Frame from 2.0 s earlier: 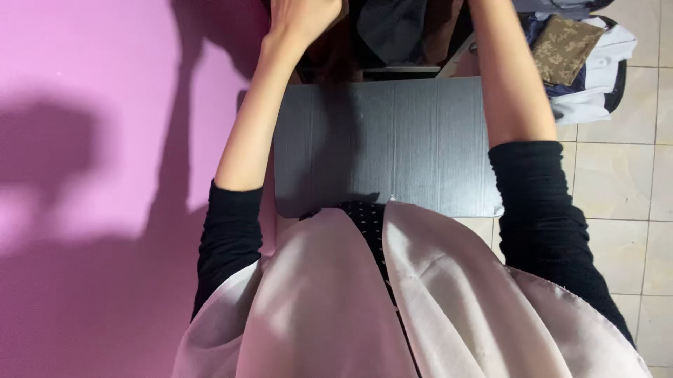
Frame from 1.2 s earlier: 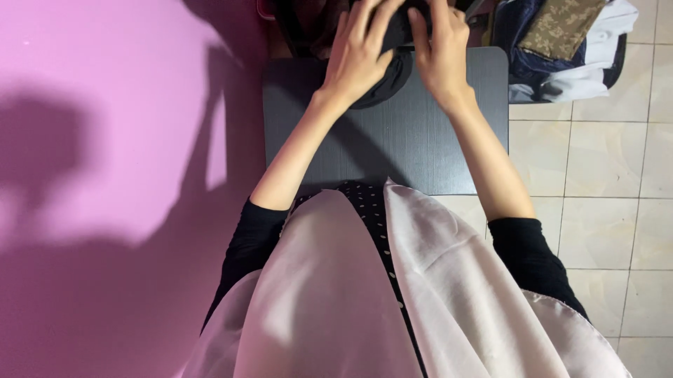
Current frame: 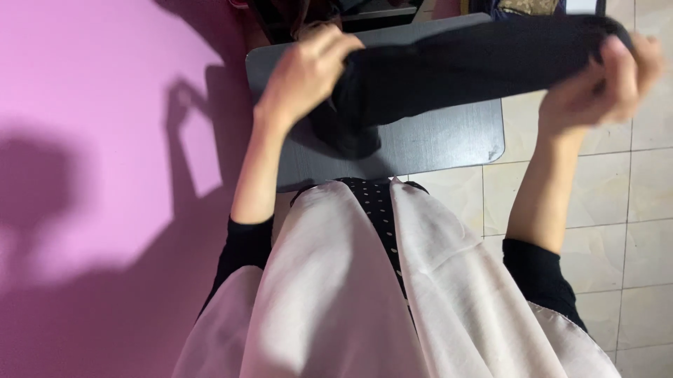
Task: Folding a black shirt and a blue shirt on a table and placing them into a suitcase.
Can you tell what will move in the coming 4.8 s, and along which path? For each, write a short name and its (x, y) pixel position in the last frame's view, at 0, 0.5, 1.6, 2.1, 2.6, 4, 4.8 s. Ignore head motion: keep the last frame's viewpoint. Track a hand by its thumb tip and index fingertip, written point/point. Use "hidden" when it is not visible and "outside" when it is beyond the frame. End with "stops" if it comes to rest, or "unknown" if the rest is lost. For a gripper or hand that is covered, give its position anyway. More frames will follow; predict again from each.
black shirt: (442, 73) (464, 24) (363, 84) (371, 89) (377, 88) (392, 101) (386, 101)
left hand: (352, 64)/(362, 46) (316, 30)/(329, 29) (344, 147)/(345, 116) (360, 155)/(360, 136) (321, 141)/(323, 107) (352, 111)/(352, 104) (347, 140)/(363, 127)
right hand: (608, 54)/(627, 38) (628, 36)/(645, 28) (396, 129)/(391, 107) (419, 98)/(418, 76) (350, 158)/(343, 133) (419, 145)/(416, 133) (405, 156)/(390, 141)

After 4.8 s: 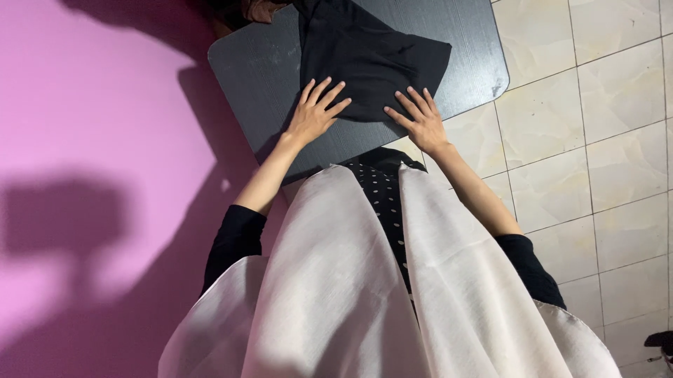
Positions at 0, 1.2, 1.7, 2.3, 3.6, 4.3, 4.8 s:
black shirt: (370, 65) (368, 62) (365, 64) (367, 63) (354, 55) (343, 73) (356, 86)
left hand: (338, 118)/(351, 100) (377, 98)/(383, 57) (359, 73)/(366, 46) (364, 47)/(350, 16) (333, 49)/(346, 22) (343, 70)/(340, 42) (357, 103)/(350, 64)
right hand: (403, 122)/(383, 109) (385, 100)/(388, 67) (369, 99)/(380, 65) (379, 62)/(388, 24) (337, 80)/(345, 46) (340, 87)/(341, 41) (353, 118)/(362, 68)

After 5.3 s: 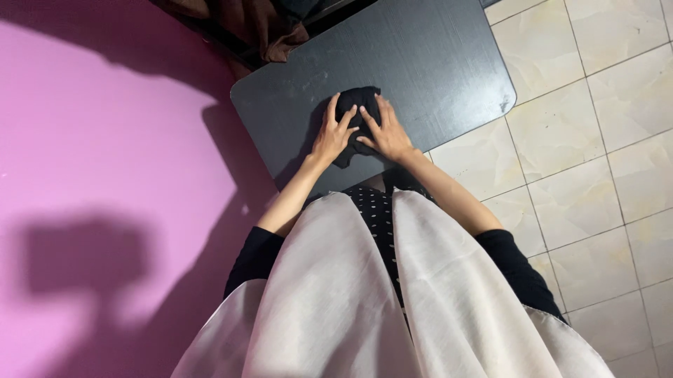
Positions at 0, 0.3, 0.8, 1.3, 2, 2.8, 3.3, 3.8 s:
black shirt: (357, 121) (386, 102) (494, 3) outside stops
left hand: (358, 128)/(356, 105) (386, 110)/(388, 88) (506, 4)/outside outside outside (332, 112)/(313, 94) (327, 112)/(309, 94) (326, 110)/(307, 92)
right hand: (357, 140)/(360, 105) (390, 118)/(394, 87) (513, 17)/outside outside outside (352, 109)/(342, 82) (346, 108)/(337, 83) (343, 105)/(335, 80)

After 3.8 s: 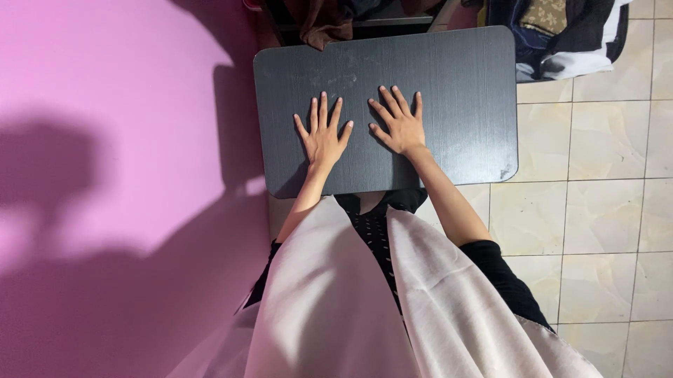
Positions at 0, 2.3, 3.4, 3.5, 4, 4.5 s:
dark grey-blue shirt: hidden outside (376, 89) stops
left hand: (350, 124)/(339, 100) outside (369, 126)/(351, 93) stops
right hand: (370, 126)/(370, 100) outside (378, 112)/(381, 87) stops

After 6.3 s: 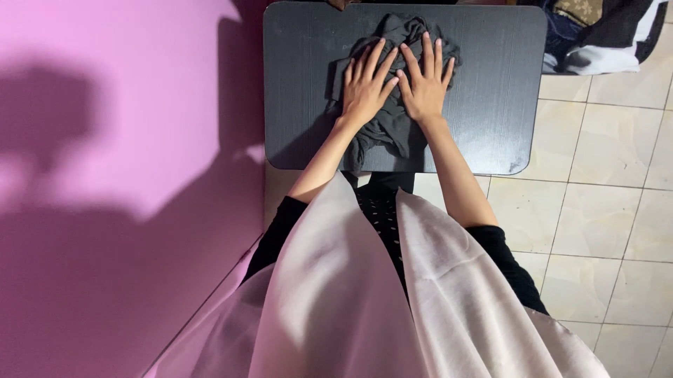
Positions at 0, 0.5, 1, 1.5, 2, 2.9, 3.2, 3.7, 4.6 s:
dark grey-blue shirt: (396, 82) (395, 82) (396, 82) (396, 81) (398, 72) (398, 74) (398, 76) (385, 88) (391, 106)
left hand: (396, 78)/(392, 49) (388, 72)/(387, 57) (386, 68)/(385, 57) (385, 67)/(384, 55) (392, 57)/(384, 38) (396, 56)/(396, 28) (402, 63)/(405, 43) (359, 66)/(367, 49) (387, 86)/(377, 72)
right hand: (399, 70)/(404, 44) (401, 69)/(403, 50) (410, 65)/(406, 51) (410, 66)/(408, 51) (410, 69)/(417, 46) (406, 70)/(430, 44) (409, 80)/(420, 57) (407, 98)/(429, 69) (423, 89)/(415, 64)

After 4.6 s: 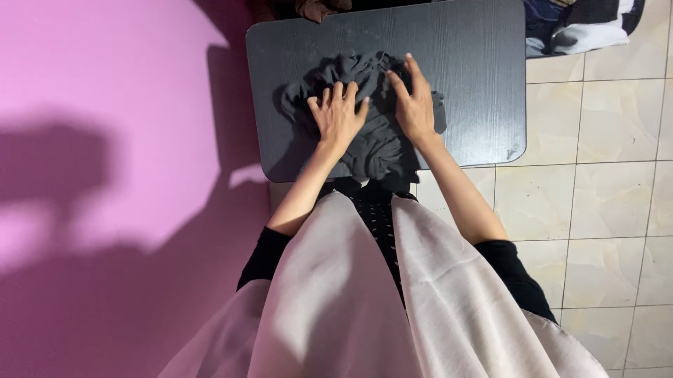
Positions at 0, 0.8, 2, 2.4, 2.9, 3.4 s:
dark grey-blue shirt: (373, 116) (368, 123) (359, 117) stops
left hand: (366, 97)/(354, 85) (355, 106)/(355, 92) (353, 98)/(347, 79) (350, 97)/(344, 81) stops
right hand: (403, 95)/(390, 72) (398, 105)/(386, 92) (378, 109)/(392, 89) (376, 109)/(389, 89) (374, 107)/(387, 89) (381, 105)/(393, 88)

